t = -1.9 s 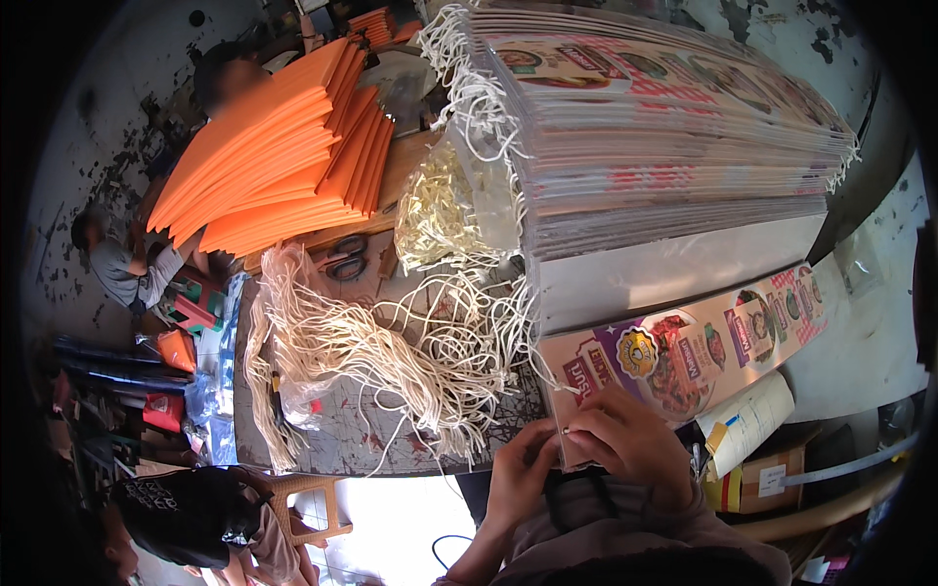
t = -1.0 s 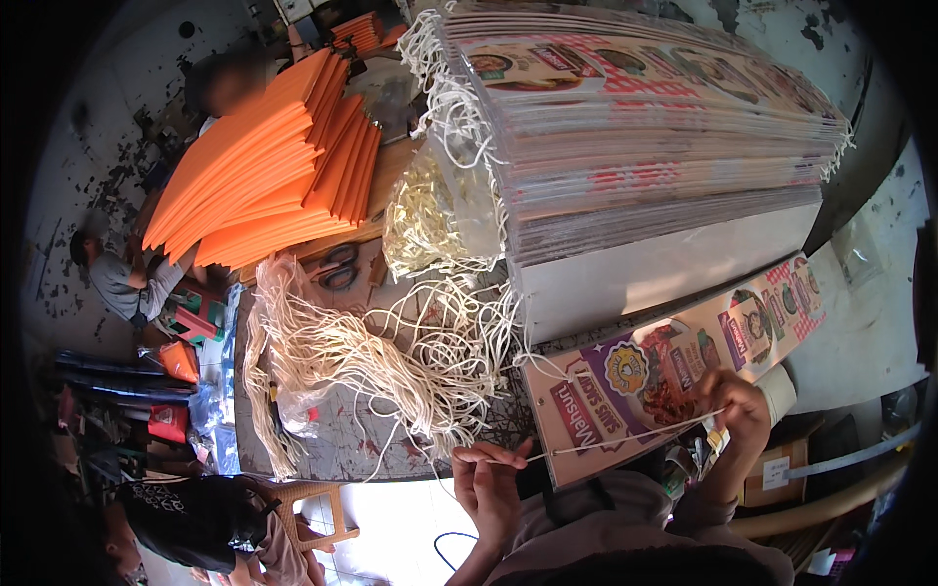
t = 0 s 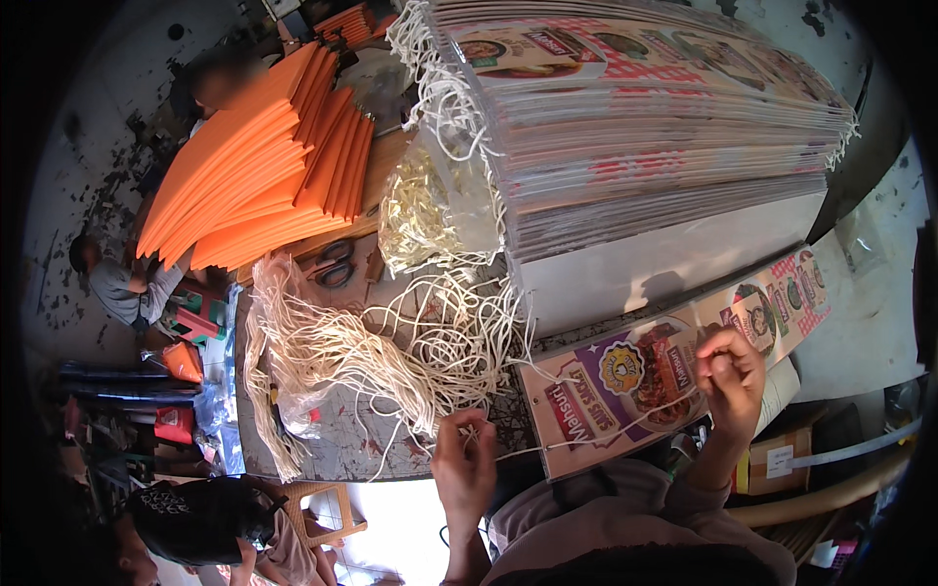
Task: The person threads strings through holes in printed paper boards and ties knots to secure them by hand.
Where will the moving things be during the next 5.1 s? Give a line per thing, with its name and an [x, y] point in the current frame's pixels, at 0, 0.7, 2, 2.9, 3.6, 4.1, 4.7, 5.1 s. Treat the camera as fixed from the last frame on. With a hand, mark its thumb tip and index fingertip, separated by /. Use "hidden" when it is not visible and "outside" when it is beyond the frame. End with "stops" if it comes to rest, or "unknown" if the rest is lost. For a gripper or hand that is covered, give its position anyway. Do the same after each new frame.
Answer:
white string: [604, 437] [563, 454] [497, 417] [525, 427] [526, 440] [501, 432] [508, 428] [513, 426]
left hand: [485, 429]/[479, 421] [529, 414]/[526, 392] [426, 434]/[436, 431] [478, 489]/[565, 420] [524, 474]/[537, 430] [495, 442]/[493, 427] [503, 431]/[500, 421] [506, 428]/[485, 409]
right hand: [735, 355]/[713, 356] [567, 416]/[560, 398] [538, 439]/[549, 388] [528, 469]/[543, 449] [523, 478]/[529, 464] [514, 440]/[516, 432] [514, 437]/[514, 418] [523, 436]/[526, 421]

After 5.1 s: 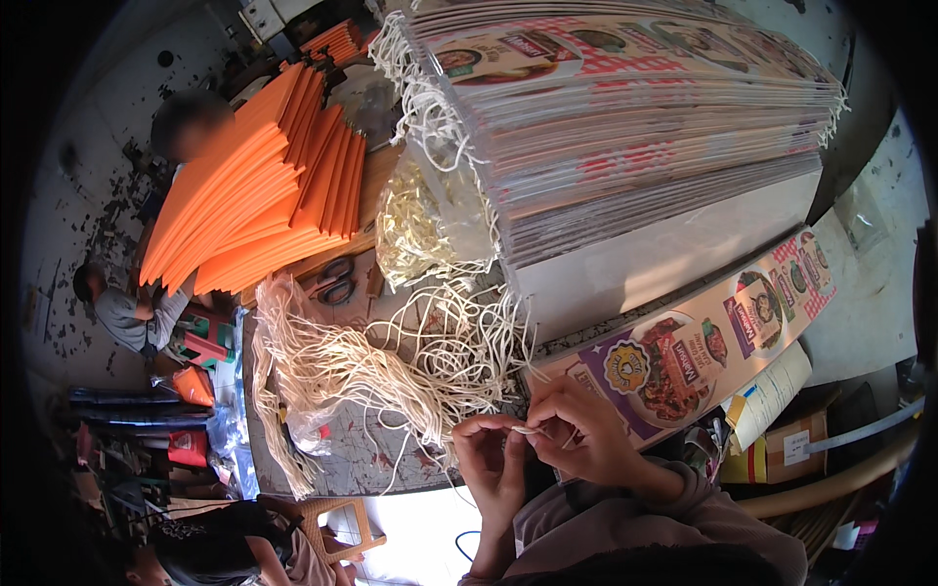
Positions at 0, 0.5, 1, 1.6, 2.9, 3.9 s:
printed paper board: [686, 353] [686, 353] [686, 353] [696, 354] [674, 256] [674, 256]
white string: [523, 431] [523, 428] [516, 429] [507, 438] [526, 349] [526, 349]
white string: hidden hidden hidden hidden [467, 436] [642, 446]
left hand: [516, 433]/[493, 415] [527, 437]/[516, 428] [522, 430]/[502, 427] [468, 463]/[449, 461] [484, 446]/[478, 435] [581, 481]/[584, 477]
right hand: [533, 440]/[535, 425] [537, 439]/[531, 425] [538, 429]/[523, 405] [546, 494]/[532, 449] [695, 359]/[707, 334] [770, 449]/[757, 447]

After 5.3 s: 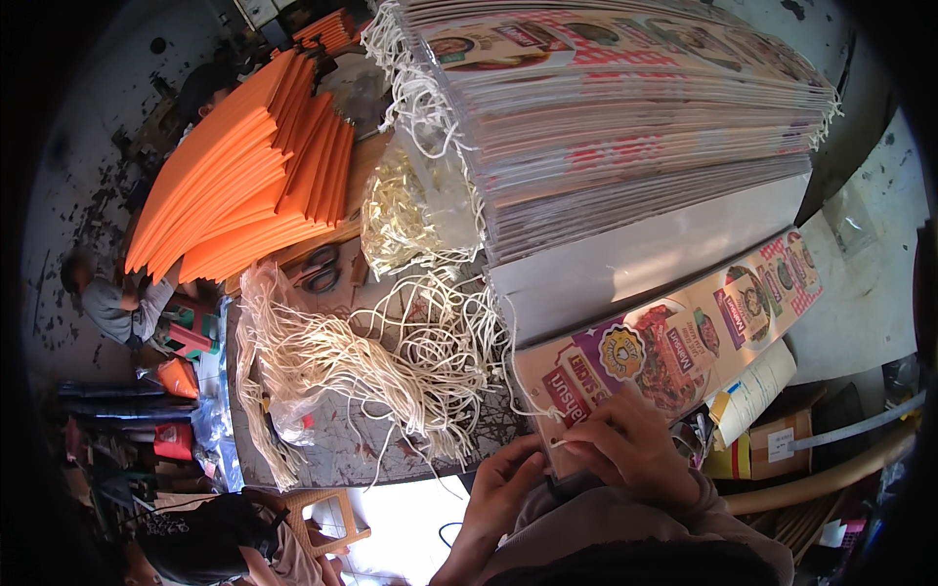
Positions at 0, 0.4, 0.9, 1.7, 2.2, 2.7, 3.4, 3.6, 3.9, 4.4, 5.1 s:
printed paper board: [677, 346] [680, 345] [682, 347] [646, 371] [666, 358] [676, 364] [676, 361] [676, 362] [675, 349] [673, 345] [682, 355]
white string: [560, 442] [558, 439] [554, 442] [623, 429] [607, 394] [540, 447] [537, 457] [532, 458] [481, 419] [495, 417] [488, 459]
right hand: [573, 449]/[574, 434] [573, 449]/[572, 436] [570, 455]/[558, 427] [800, 354]/[775, 387] [717, 295]/[695, 295] [545, 430]/[531, 410] [543, 441]/[532, 420] [533, 441]/[530, 418] [513, 430]/[503, 386] [525, 427]/[519, 378] [525, 460]/[513, 440]

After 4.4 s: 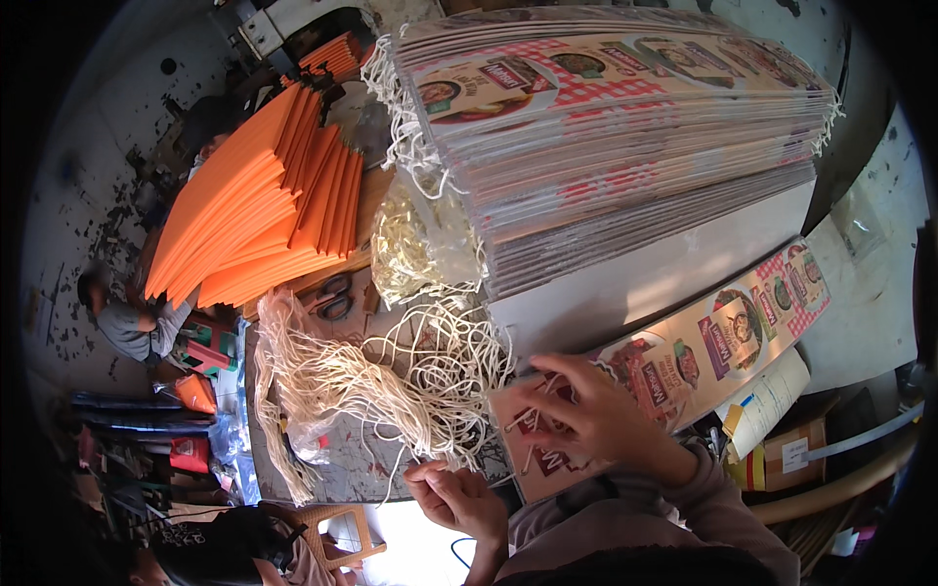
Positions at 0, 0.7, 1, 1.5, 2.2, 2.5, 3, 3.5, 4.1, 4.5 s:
white string: [498, 439] [482, 485] [485, 495] [484, 490] [489, 450] [506, 445] [515, 464] [499, 460] [512, 454] [510, 451]
left hand: [423, 472]/[433, 470] [493, 476]/[487, 462] [453, 479]/[478, 456] [506, 507]/[504, 440] [456, 472]/[498, 452] [491, 468]/[510, 462] [508, 477]/[516, 464] [509, 461]/[482, 443] [503, 454]/[493, 457] [516, 454]/[493, 443]
right hand: [527, 449]/[520, 403] [522, 482]/[508, 465] [510, 485]/[506, 472] [503, 495]/[505, 480] [499, 511]/[495, 500] [512, 493]/[515, 483] [522, 469]/[523, 450] [516, 468]/[516, 449] [525, 464]/[517, 441] [530, 457]/[522, 424]

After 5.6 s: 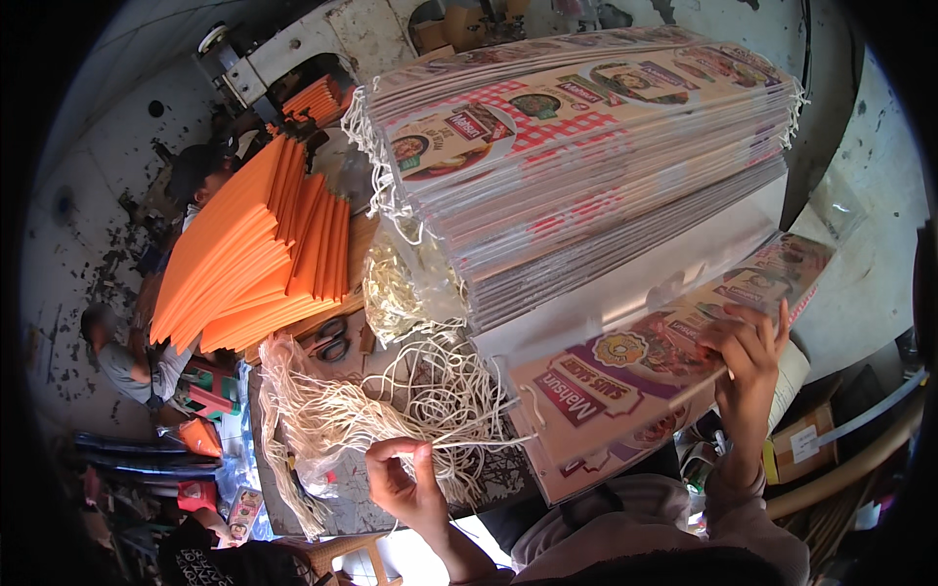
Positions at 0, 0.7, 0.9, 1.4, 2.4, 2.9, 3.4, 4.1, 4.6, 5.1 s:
printed paper board: [674, 344] [661, 320] [661, 312] [656, 303] [662, 277] [652, 289] [650, 280] stops
white string: [484, 442] [525, 388] stops
white string: hidden hidden hidden hidden hidden hidden hidden [436, 473] [438, 486] [588, 506]
left hand: [422, 440]/[409, 445] [510, 414]/[461, 361] [526, 407]/[487, 353] [525, 386]/[478, 348] [520, 394]/[455, 346] [529, 391]/[476, 347] [460, 429]/[420, 388] [484, 487]/[473, 484] [479, 495]/[470, 496] [532, 533]/[530, 532]
right hand: [708, 354]/[707, 338] [682, 321]/[691, 265] [679, 311]/[674, 263] [676, 304]/[667, 268] [787, 186]/[798, 176] [792, 170]/[773, 183] [780, 227]/[775, 222] [536, 498]/[530, 480] [526, 527]/[519, 514] [665, 504]/[650, 513]

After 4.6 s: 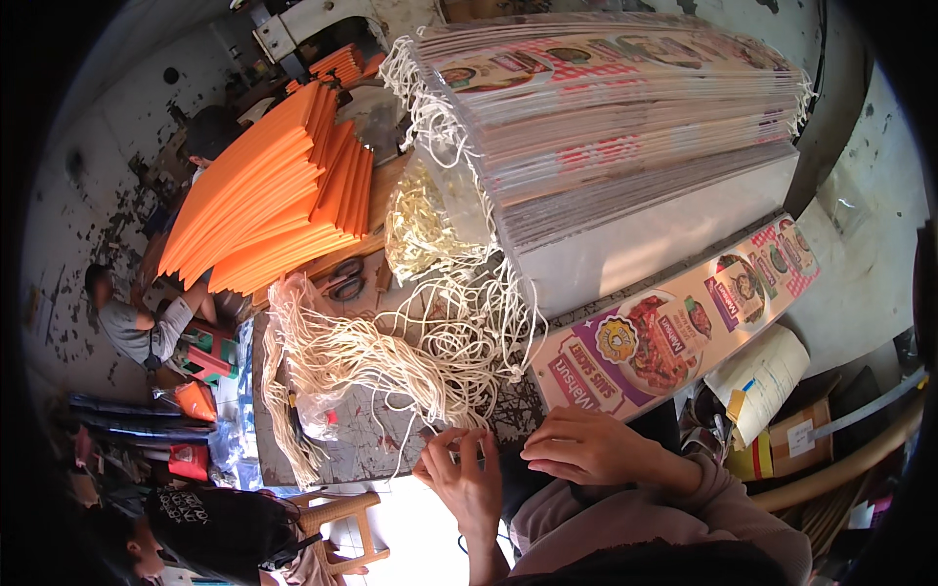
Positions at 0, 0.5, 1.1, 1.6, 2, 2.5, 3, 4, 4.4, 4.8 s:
white string: [447, 429] [607, 442] [691, 385] [578, 414] [572, 414] [571, 409] [590, 422] [619, 411] [580, 422] [573, 434]
left hand: [488, 441]/[480, 440] [545, 476]/[545, 473] [561, 451]/[540, 414] [555, 437]/[546, 409] [553, 434]/[566, 418] [556, 435]/[564, 418] [543, 437]/[540, 428] [523, 404]/[535, 385] [536, 405]/[542, 384] [538, 407]/[548, 395]
right hand: [538, 471]/[533, 456] [686, 440]/[671, 451] [707, 390]/[712, 378] [594, 419]/[594, 403] [589, 418]/[589, 400] [587, 409]/[589, 395] [593, 429]/[603, 413] [675, 343]/[669, 323] [592, 416]/[572, 384] [582, 417]/[565, 387]

